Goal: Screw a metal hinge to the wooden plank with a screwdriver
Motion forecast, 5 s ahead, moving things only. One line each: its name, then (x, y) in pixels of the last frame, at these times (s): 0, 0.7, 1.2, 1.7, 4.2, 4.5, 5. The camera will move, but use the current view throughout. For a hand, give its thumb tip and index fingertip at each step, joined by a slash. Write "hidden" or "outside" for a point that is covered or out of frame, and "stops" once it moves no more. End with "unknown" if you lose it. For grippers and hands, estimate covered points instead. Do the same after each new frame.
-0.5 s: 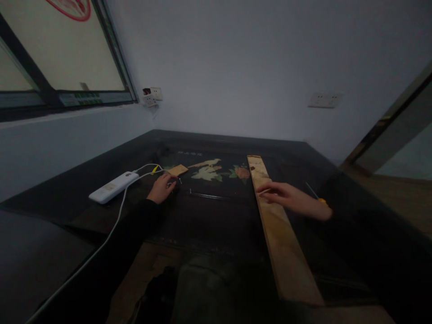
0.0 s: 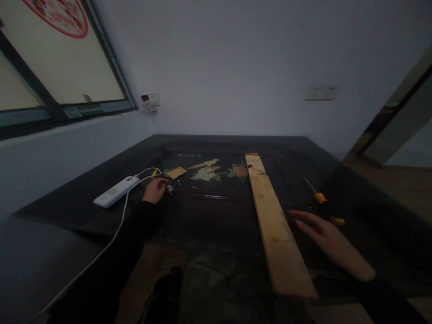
long wooden plank: (265, 198) (262, 196) (228, 183) (210, 178) (210, 184) stops
yellow and black screwdriver: (322, 201) (322, 201) (322, 201) (322, 201) (291, 194) (222, 209) (195, 215)
small wooden block: (176, 173) (176, 173) (176, 173) (178, 172) (187, 164) stops
bunch of metal screws: (170, 189) (175, 187) (176, 185) (178, 183) (192, 180) stops
left hand: (164, 185)/(168, 182) (173, 187)/(174, 185) (171, 182)/(172, 178) (177, 181)/(180, 175) (180, 169)/(182, 165) (174, 192)/(180, 185) (183, 195)/(190, 184)
right hand: (295, 222)/(290, 215) (258, 240)/(259, 217) (222, 218)/(224, 199) (199, 205)/(205, 190) (292, 201)/(284, 198) (226, 241)/(217, 210) (195, 246)/(191, 221)

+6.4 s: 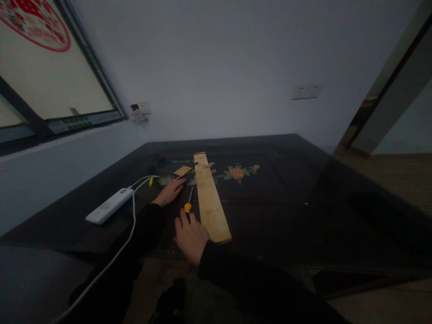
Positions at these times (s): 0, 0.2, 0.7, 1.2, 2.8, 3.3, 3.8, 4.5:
yellow and black screwdriver: (187, 211) (187, 209) (187, 205) (185, 200) stops
right hand: (171, 238)/(176, 218) (174, 233)/(177, 216) (175, 230)/(177, 215) (220, 247)/(214, 218) (239, 199)/(235, 178) (240, 206)/(230, 200) (238, 210)/(230, 206) (238, 213)/(230, 209)

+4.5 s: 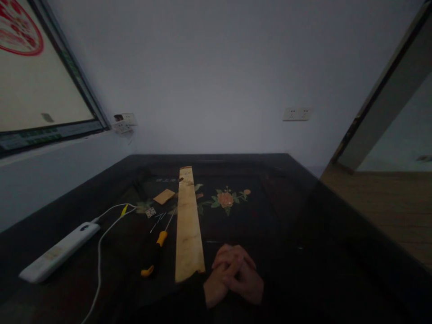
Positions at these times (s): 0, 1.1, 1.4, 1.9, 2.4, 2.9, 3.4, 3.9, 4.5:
right hand: (221, 280)/(212, 267) (220, 291)/(211, 276) (221, 288)/(210, 271) stops

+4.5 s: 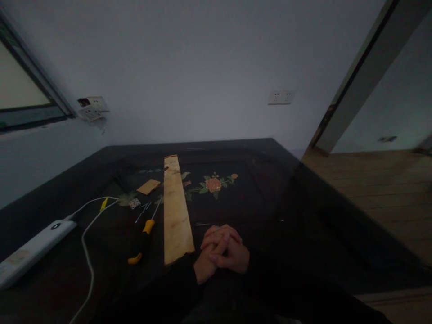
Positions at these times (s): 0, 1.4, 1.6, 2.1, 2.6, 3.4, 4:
long wooden plank: (175, 198) (175, 198) (175, 198) (175, 198) (175, 196) (208, 196) (226, 198)
left hand: (231, 234)/(240, 244) (233, 236)/(244, 230) (226, 230)/(229, 207) (173, 199)/(171, 189) (174, 202)/(171, 192) (206, 210)/(206, 193) (226, 211)/(224, 194)

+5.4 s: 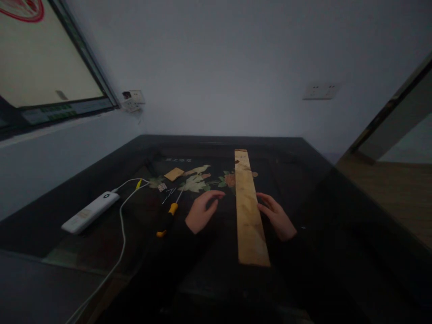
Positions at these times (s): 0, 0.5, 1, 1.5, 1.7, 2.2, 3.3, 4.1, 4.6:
yellow and black screwdriver: (172, 212) (174, 211) (216, 213) (242, 209) (242, 208) (287, 193) (280, 205) stops
left hand: (217, 202)/(224, 195) (179, 211)/(174, 207) (219, 208)/(221, 209) (246, 206)/(244, 203) (246, 207)/(244, 203) (255, 230)/(262, 223) (259, 251)/(275, 240) (243, 215)/(250, 207) (169, 190)/(170, 187)
right hand: (257, 203)/(256, 194) (256, 203)/(255, 198) (256, 204)/(254, 200) (243, 214)/(243, 208) (241, 219)/(241, 211) (283, 194)/(286, 190) (277, 205)/(281, 196) (284, 200)/(285, 197) (273, 200)/(269, 197)

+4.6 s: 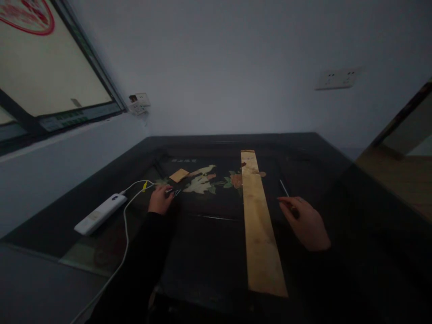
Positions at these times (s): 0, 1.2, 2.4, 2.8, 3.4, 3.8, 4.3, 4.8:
small wooden block: (180, 175) (180, 175) (180, 175) (180, 175) (180, 175) (180, 175) (180, 175) (195, 174)
metal hinge: (168, 188) (168, 188) hidden (167, 188) (169, 191) (179, 191) (213, 193) (224, 200)
bunch of metal screws: (170, 192) (210, 206) (226, 220) stops
left hand: (174, 192)/(174, 188) (209, 207)/(210, 206) (180, 191)/(182, 186) (166, 190)/(165, 185) (173, 195)/(170, 190) (183, 198)/(182, 189) (186, 186)/(187, 181) unknown
right hand: (283, 204)/(278, 200) (256, 217)/(252, 217) (258, 222)/(252, 222) (194, 207)/(191, 208) (171, 193)/(173, 188) (180, 191)/(182, 187) (208, 188)/(211, 185) (221, 196)/(223, 192)

